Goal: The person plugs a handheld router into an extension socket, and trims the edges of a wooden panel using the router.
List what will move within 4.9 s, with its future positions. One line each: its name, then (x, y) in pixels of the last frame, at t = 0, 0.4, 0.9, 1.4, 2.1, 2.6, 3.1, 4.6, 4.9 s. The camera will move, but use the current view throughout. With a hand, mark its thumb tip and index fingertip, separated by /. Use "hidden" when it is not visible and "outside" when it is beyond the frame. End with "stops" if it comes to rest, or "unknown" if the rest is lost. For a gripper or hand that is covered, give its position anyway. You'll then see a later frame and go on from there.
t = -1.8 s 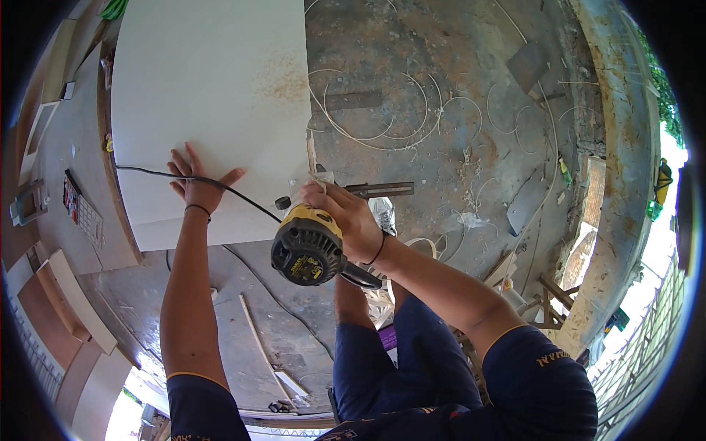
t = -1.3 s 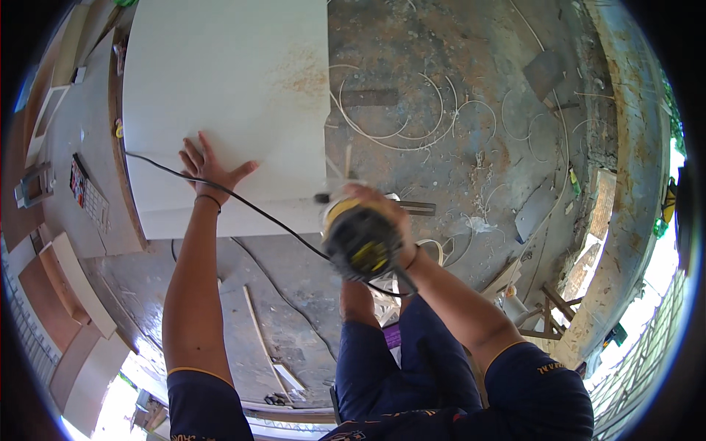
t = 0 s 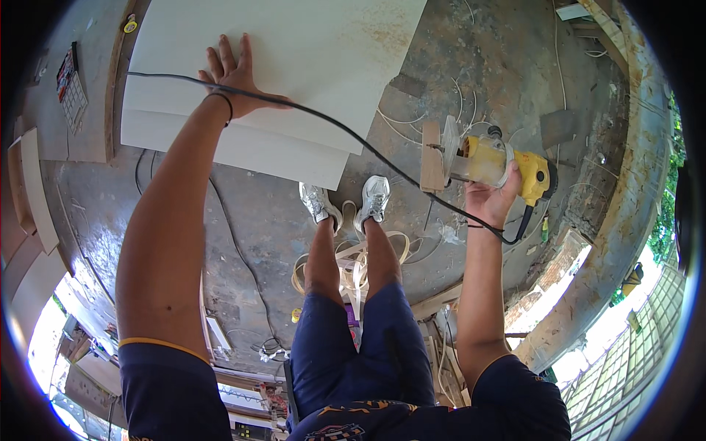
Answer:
yellow and black handheld router: (499, 166) (503, 162) (504, 157) (437, 119) (403, 91) (380, 166) (364, 211) (494, 157) (497, 166)
left hand: (285, 108)/(244, 36) (282, 110)/(245, 35) (283, 113)/(248, 36) (269, 108)/(237, 43) (242, 104)/(241, 56) (252, 95)/(248, 55) (253, 99)/(247, 59) (348, 146)/(319, 90) (356, 146)/(337, 94)
right hand: (514, 164)/(500, 147) (515, 151)/(498, 142) (511, 145)/(500, 137) (394, 137)/(412, 104) (372, 110)/(389, 75) (363, 163)/(382, 120) (357, 199)/(372, 167) (491, 148)/(501, 142) (462, 161)/(482, 148)

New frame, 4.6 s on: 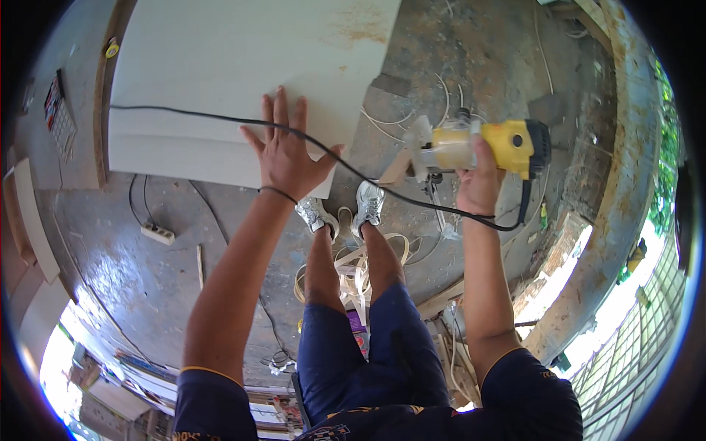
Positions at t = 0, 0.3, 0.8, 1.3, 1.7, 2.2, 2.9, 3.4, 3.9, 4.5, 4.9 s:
yellow and black handheld router: (485, 148) (488, 157) (474, 163) (442, 140) (400, 168) (379, 161) (392, 93) (392, 57) (399, 9) outside outside
left hand: (336, 152)/(301, 97) (344, 151)/(320, 100) (329, 133)/(318, 105) (320, 235)/(322, 203) (292, 135)/(291, 97) (306, 133)/(316, 146) unknown
right hand: (481, 140)/(491, 132) (453, 156)/(472, 141) (416, 174)/(435, 141) (373, 165)/(403, 110) (375, 155)/(391, 122) (360, 148)/(376, 115) (357, 104)/(375, 67) (361, 77)/(379, 39) (364, 41)/outside outside outside

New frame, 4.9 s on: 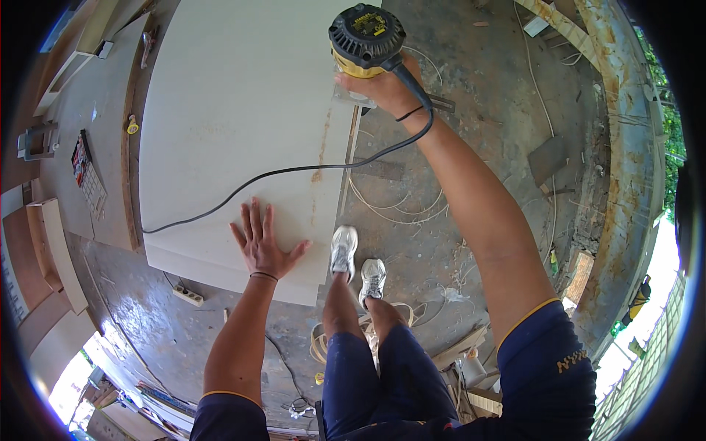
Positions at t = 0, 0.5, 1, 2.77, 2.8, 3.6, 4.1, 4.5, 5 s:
yellow and black handheld router: (365, 46) (369, 55) (375, 79) outside outside outside (389, 3) (376, 80) (349, 186)
right hand: (338, 86)/(354, 50) (344, 82)/(360, 46) (358, 91)/(368, 61) outside outside outside (359, 21)/outside (367, 74)/(373, 50) (346, 180)/(355, 151)

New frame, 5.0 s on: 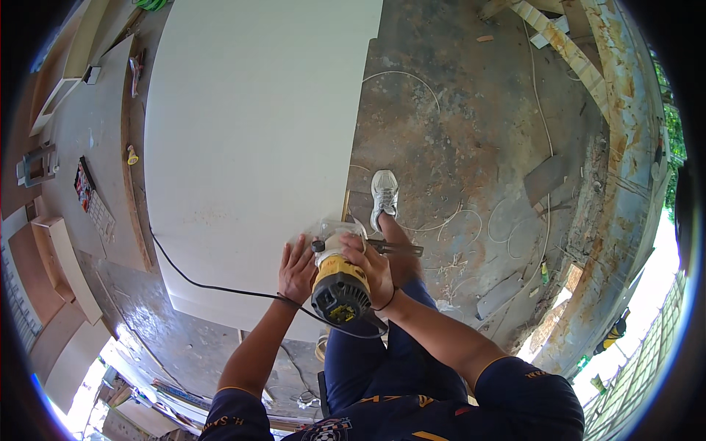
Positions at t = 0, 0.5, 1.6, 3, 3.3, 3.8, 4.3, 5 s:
yellow and black handheld router: (340, 281) (350, 199) (371, 27) outside outside outside outside outside
left hand: (317, 266)/(318, 250) (313, 203)/(321, 186) (333, 69)/(341, 54) outside outside outside outside outside
right hand: (337, 272)/(344, 252) (352, 190)/(355, 168) (368, 29)/(375, 5) outside outside outside outside outside

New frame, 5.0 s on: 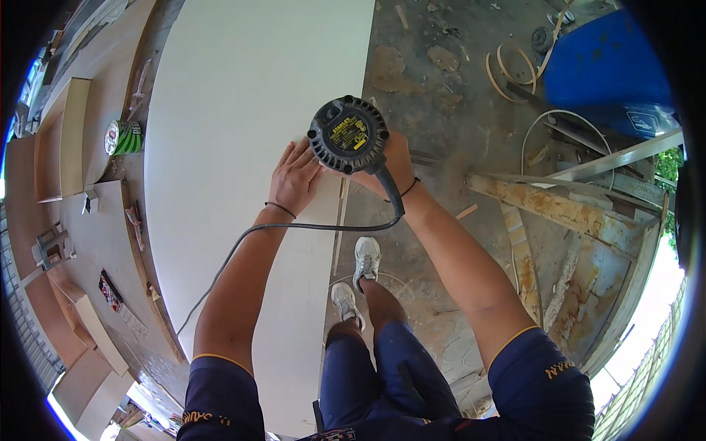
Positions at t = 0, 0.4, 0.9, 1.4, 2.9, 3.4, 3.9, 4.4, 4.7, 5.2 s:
yellow and black handheld router: (349, 136) (352, 95) (360, 50) (369, 14) outside outside outside outside outside outside
right hand: (335, 160)/(347, 120) (335, 128)/(350, 85) (343, 79)/(355, 42) (352, 40)/(365, 4) outside outside outside outside outside outside

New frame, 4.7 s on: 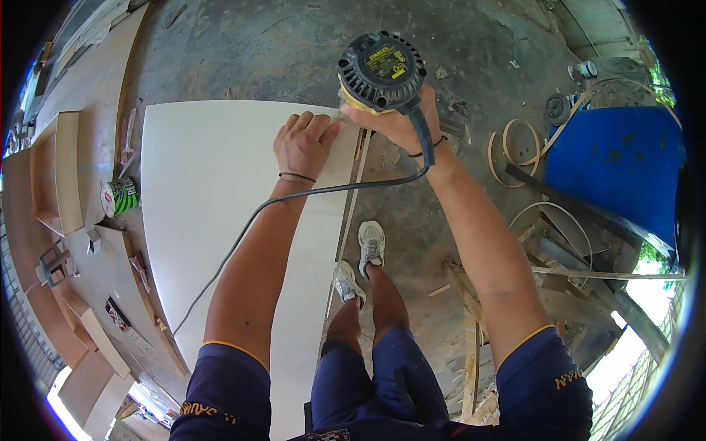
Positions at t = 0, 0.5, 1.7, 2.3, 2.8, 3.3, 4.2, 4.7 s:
yellow and black handheld router: (379, 77) (451, 132) (380, 158) (416, 58) (563, 107) (516, 32) (239, 69) (271, 63)
long thin offcut strip: (349, 220) (349, 220) (349, 220) (349, 220) (412, 193) (366, 87) hidden hidden
left hand: (334, 127)/(328, 123) (351, 185)/(340, 157) (291, 200)/(284, 182) (331, 243)/(317, 219) (418, 236)/(408, 237) (268, 274)/(278, 237) (321, 213)/(309, 208) (308, 122)/(245, 159)
right hand: (351, 106)/(359, 83) (406, 153)/(422, 116) (365, 153)/(370, 131) (381, 85)/(391, 61) (519, 106)/(551, 77) (488, 50)/(497, 7) (254, 81)/(217, 78) (293, 92)/(274, 87)

